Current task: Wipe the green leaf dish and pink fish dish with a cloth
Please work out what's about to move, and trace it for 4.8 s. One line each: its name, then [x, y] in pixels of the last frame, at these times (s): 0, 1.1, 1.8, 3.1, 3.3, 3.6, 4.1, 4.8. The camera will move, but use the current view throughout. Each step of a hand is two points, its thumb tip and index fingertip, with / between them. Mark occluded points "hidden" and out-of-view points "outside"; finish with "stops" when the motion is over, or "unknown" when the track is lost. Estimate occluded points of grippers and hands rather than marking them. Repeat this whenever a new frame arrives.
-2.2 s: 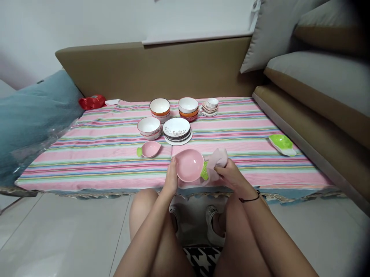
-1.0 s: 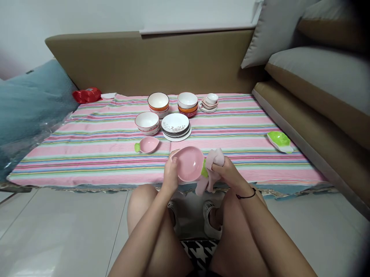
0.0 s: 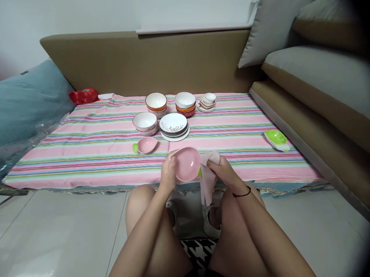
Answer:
large pink dish with green tail: [187, 164] [189, 161] [184, 159] [186, 158] [186, 157] [183, 157] [186, 158] [188, 159]
pale pink cloth: [208, 171] [205, 168] [199, 165] [203, 161] [203, 167] [203, 160] stops
left hand: [174, 156]/[182, 151] [197, 169]/[186, 153] [189, 166]/[180, 154] [188, 159]/[184, 153] [186, 157]/[183, 153] [184, 157]/[181, 153] [190, 160]/[184, 152] [195, 164]/[186, 152]
right hand: [204, 163]/[204, 163] [198, 162]/[200, 164] [198, 162]/[196, 161] [202, 160]/[202, 160] [207, 152]/[205, 154] [202, 159]/[201, 154] [200, 162]/[201, 161] [195, 163]/[201, 165]

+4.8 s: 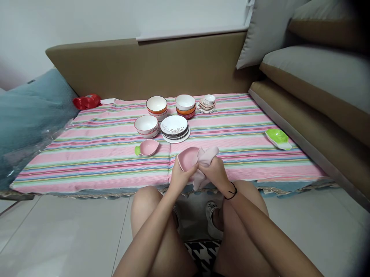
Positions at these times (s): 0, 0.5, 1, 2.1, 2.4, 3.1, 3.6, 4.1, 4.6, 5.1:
large pink dish with green tail: [190, 160] [188, 159] [192, 160] [201, 146] [197, 148] [192, 155] [184, 160] [178, 158] [180, 162] [180, 162]
pale pink cloth: [204, 162] [202, 161] [206, 160] [212, 152] [210, 153] [204, 160] [200, 165] [192, 164] stops
left hand: [197, 164]/[188, 153] [194, 162]/[188, 152] [203, 171]/[192, 154] [193, 157]/[194, 159] [194, 158]/[183, 147] [191, 162]/[188, 150] [190, 169]/[186, 154] [185, 164]/[177, 153] [188, 162]/[182, 154] [186, 164]/[181, 155]
right hand: [197, 163]/[203, 166] [197, 162]/[200, 159] [200, 160]/[205, 159] [211, 150]/[215, 149] [208, 152]/[212, 150] [204, 157]/[207, 153] [200, 157]/[201, 154] [202, 155]/[202, 156] [200, 158]/[198, 150] [199, 157]/[200, 158]

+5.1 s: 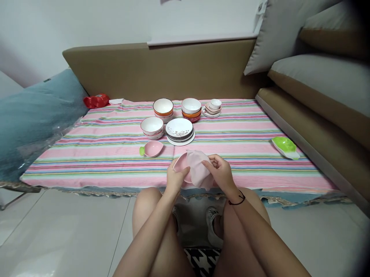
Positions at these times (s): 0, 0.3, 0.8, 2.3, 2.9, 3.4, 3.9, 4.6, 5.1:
large pink dish with green tail: [184, 165] [184, 164] [186, 166] [188, 167] [189, 167] [188, 163] [192, 161] stops
pale pink cloth: [199, 167] [198, 168] [199, 167] [201, 167] [204, 167] [205, 167] [209, 166] stops
left hand: [190, 168]/[185, 158] [188, 166]/[183, 158] [194, 168]/[188, 159] [189, 164]/[187, 159] [188, 160]/[187, 158] [182, 156]/[184, 154] [202, 173]/[189, 152] [203, 173]/[185, 148] [203, 172]/[182, 148]
right hand: [204, 161]/[205, 162] [203, 163]/[201, 158] [201, 165]/[205, 164] [202, 164]/[202, 162] [203, 163]/[202, 160] [205, 165]/[204, 157] [211, 159]/[208, 158] [211, 156]/[207, 156] [207, 162]/[206, 158]

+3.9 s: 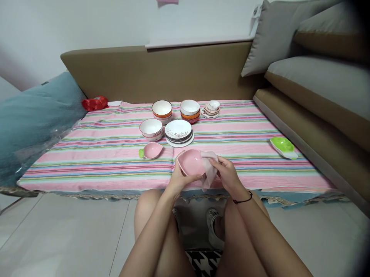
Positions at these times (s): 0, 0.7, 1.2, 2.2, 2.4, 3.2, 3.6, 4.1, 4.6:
large pink dish with green tail: [191, 163] [193, 162] [191, 161] [196, 164] [198, 166] [199, 165] [195, 164] [195, 165] [193, 162]
left hand: [202, 175]/[188, 153] [203, 175]/[184, 150] [202, 174]/[182, 150] [208, 181]/[188, 152] [209, 183]/[191, 154] [210, 184]/[191, 154] [207, 180]/[189, 154] [204, 178]/[189, 155] [202, 175]/[186, 153]
right hand: [210, 160]/[208, 159] [211, 157]/[207, 158] [207, 164]/[206, 159] [208, 160]/[208, 160] [211, 158]/[208, 156] [214, 155]/[210, 153] [215, 156]/[211, 152] [213, 156]/[210, 154] [215, 156]/[212, 156]

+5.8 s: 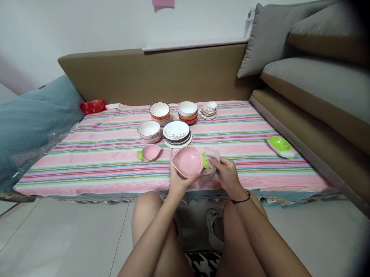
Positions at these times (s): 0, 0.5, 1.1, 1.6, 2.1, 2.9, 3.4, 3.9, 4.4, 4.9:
large pink dish with green tail: [188, 162] [192, 163] [186, 159] [188, 160] [190, 160] [188, 159] [188, 161] [190, 161] [191, 163] [196, 171]
right hand: [210, 159]/[211, 162] [213, 157]/[215, 162] [209, 160]/[208, 163] [210, 160]/[210, 162] [213, 157]/[211, 158] [204, 163]/[207, 160] [202, 164]/[206, 153] [203, 164]/[206, 151] [208, 162]/[208, 151] [209, 160]/[202, 152]

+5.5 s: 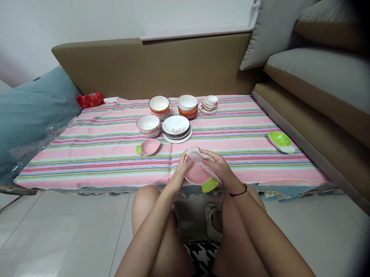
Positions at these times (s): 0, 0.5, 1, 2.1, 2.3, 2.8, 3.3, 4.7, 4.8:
large pink dish with green tail: [197, 173] [189, 167] [198, 177] [195, 173] [187, 165] [197, 178] [183, 161] [188, 164] [187, 164]
left hand: [193, 161]/[193, 151] [183, 156]/[185, 151] [191, 162]/[194, 155] [185, 158]/[185, 149] [177, 155]/[175, 148] [189, 160]/[194, 157] unknown
right hand: [202, 159]/[197, 150] [204, 154]/[197, 145] [200, 162]/[193, 158] [200, 161]/[193, 149] [200, 159]/[195, 146] [199, 167]/[191, 153] [198, 164]/[194, 148] [204, 155]/[195, 148] [206, 154]/[194, 151]

